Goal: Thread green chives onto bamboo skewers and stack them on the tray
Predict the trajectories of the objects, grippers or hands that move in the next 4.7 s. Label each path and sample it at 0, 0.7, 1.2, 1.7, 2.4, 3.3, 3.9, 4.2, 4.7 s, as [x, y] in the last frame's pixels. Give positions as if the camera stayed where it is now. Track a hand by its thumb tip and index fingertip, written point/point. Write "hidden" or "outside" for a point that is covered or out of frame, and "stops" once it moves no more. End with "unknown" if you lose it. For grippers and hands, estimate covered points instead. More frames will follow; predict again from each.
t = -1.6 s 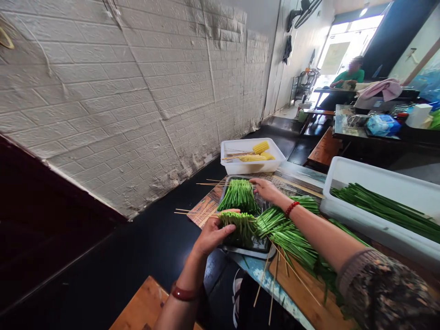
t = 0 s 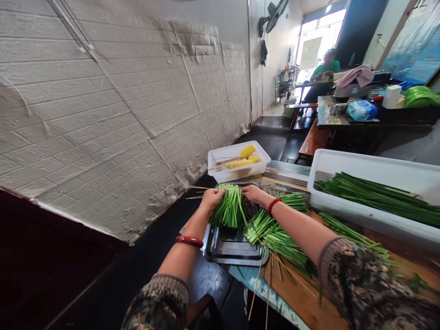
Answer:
bunch of skewered chives: [229, 206] [231, 207] [228, 209] [227, 209] [229, 212] [305, 288] [319, 300] [303, 279] [298, 280]
left hand: [229, 189]/[224, 199] [225, 197]/[225, 199] [207, 198]/[209, 195] [212, 199]/[212, 199] [207, 201]/[210, 204] [274, 244]/[263, 241] [280, 243]/[270, 241] [256, 245]/[252, 242] [248, 244]/[245, 247]

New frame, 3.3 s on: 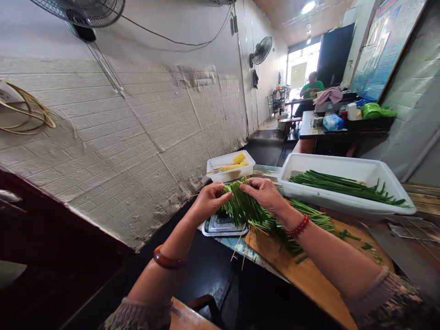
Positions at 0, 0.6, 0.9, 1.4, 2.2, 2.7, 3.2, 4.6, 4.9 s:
bunch of skewered chives: [241, 202] [243, 205] [241, 202] [238, 202] [230, 195] [216, 217] [220, 219] stops
left hand: [235, 194]/[232, 198] [238, 194]/[235, 197] [227, 199]/[228, 202] [224, 199]/[224, 204] [216, 188]/[216, 192] [209, 199]/[207, 208] [218, 200]/[217, 199] [227, 185]/[225, 188] [226, 186]/[223, 187]
right hand: [238, 187]/[238, 192] [240, 189]/[240, 193] [245, 184]/[244, 189] [241, 188]/[241, 191] [237, 177]/[235, 180] [233, 179]/[232, 183] [233, 187]/[234, 190] stops

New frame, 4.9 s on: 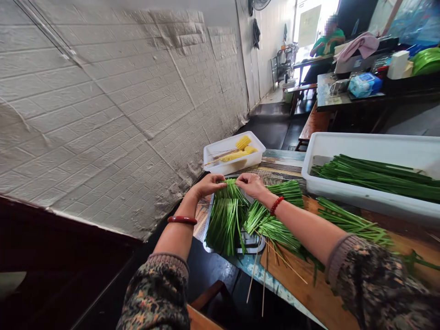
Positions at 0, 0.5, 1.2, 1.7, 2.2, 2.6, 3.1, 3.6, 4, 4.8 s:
left hand: [229, 186]/[225, 187] [230, 187]/[226, 189] [235, 188]/[233, 189] [238, 188]/[235, 188] [240, 187]/[239, 186] [234, 183]/[236, 180] [229, 184]/[228, 183] [222, 179]/[224, 178] [218, 181]/[220, 181] [222, 214]/[218, 209]
right hand: [237, 183]/[236, 186] [236, 184]/[237, 187] [238, 184]/[238, 188] [238, 185]/[238, 188] [239, 184]/[240, 187] [241, 176]/[240, 181] [245, 179]/[242, 181] [236, 180]/[237, 178] [234, 179]/[236, 179] [230, 186]/[230, 191]

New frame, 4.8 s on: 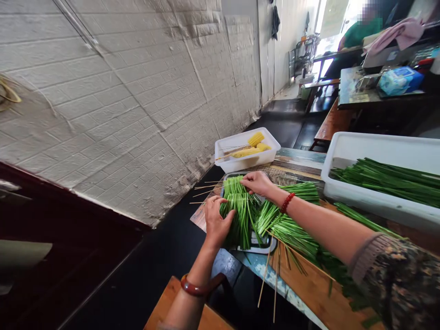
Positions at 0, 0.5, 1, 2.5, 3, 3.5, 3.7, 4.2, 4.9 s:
bunch of skewered chives: [238, 222] [236, 221] [224, 220] [238, 209] [238, 208] [239, 208] [240, 208] [241, 205] [238, 212]
left hand: [232, 210]/[229, 204] [231, 213]/[227, 214] [214, 219]/[212, 212] [242, 213]/[238, 193] [241, 213]/[237, 193] unknown
right hand: [241, 182]/[241, 187] [241, 180]/[241, 185] [237, 173]/[236, 179] [236, 178]/[248, 181] unknown

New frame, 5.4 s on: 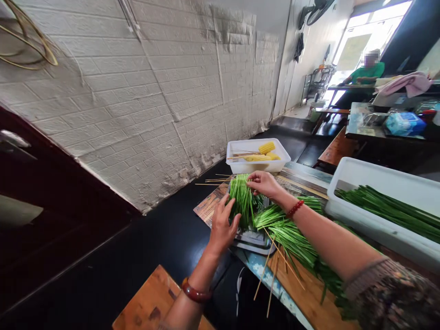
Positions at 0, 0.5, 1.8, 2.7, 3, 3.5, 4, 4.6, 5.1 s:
bunch of skewered chives: [241, 209] [249, 199] hidden hidden hidden hidden hidden hidden hidden
bamboo skewer threaded with chives: hidden hidden [293, 228] [310, 231] [324, 242] [370, 271] outside outside outside
left hand: [237, 214]/[235, 199] [247, 208]/[245, 191] [260, 249]/[259, 242] [304, 246]/[288, 240] [366, 302]/[353, 302] outside outside outside outside
right hand: [247, 184]/[245, 182] [269, 181]/[266, 176] outside outside [403, 329]/[371, 289] outside outside outside outside

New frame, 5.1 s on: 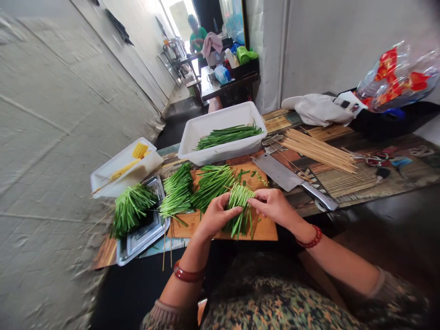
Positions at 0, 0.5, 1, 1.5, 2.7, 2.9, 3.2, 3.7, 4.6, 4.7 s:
bamboo skewer threaded with chives: [240, 206] [242, 219] [249, 209] [247, 201] [244, 221] [244, 222] [244, 222] [244, 223] [243, 222] [241, 220]
single cut chive: hidden hidden hidden [220, 176] [230, 189] [230, 189] [231, 189] [231, 191] [233, 195] [236, 200]
left hand: [246, 209]/[245, 201] [248, 218]/[251, 209] [221, 187]/[223, 186] [227, 177]/[229, 179] [232, 193]/[232, 195] [231, 193]/[232, 194] [233, 194]/[232, 195] [234, 196]/[232, 198] [236, 198]/[235, 205] [240, 201]/[237, 210]
right hand: [248, 200]/[257, 211] [249, 211]/[252, 215] [257, 202]/[260, 209] [255, 195]/[260, 203] [251, 211]/[253, 219] stops

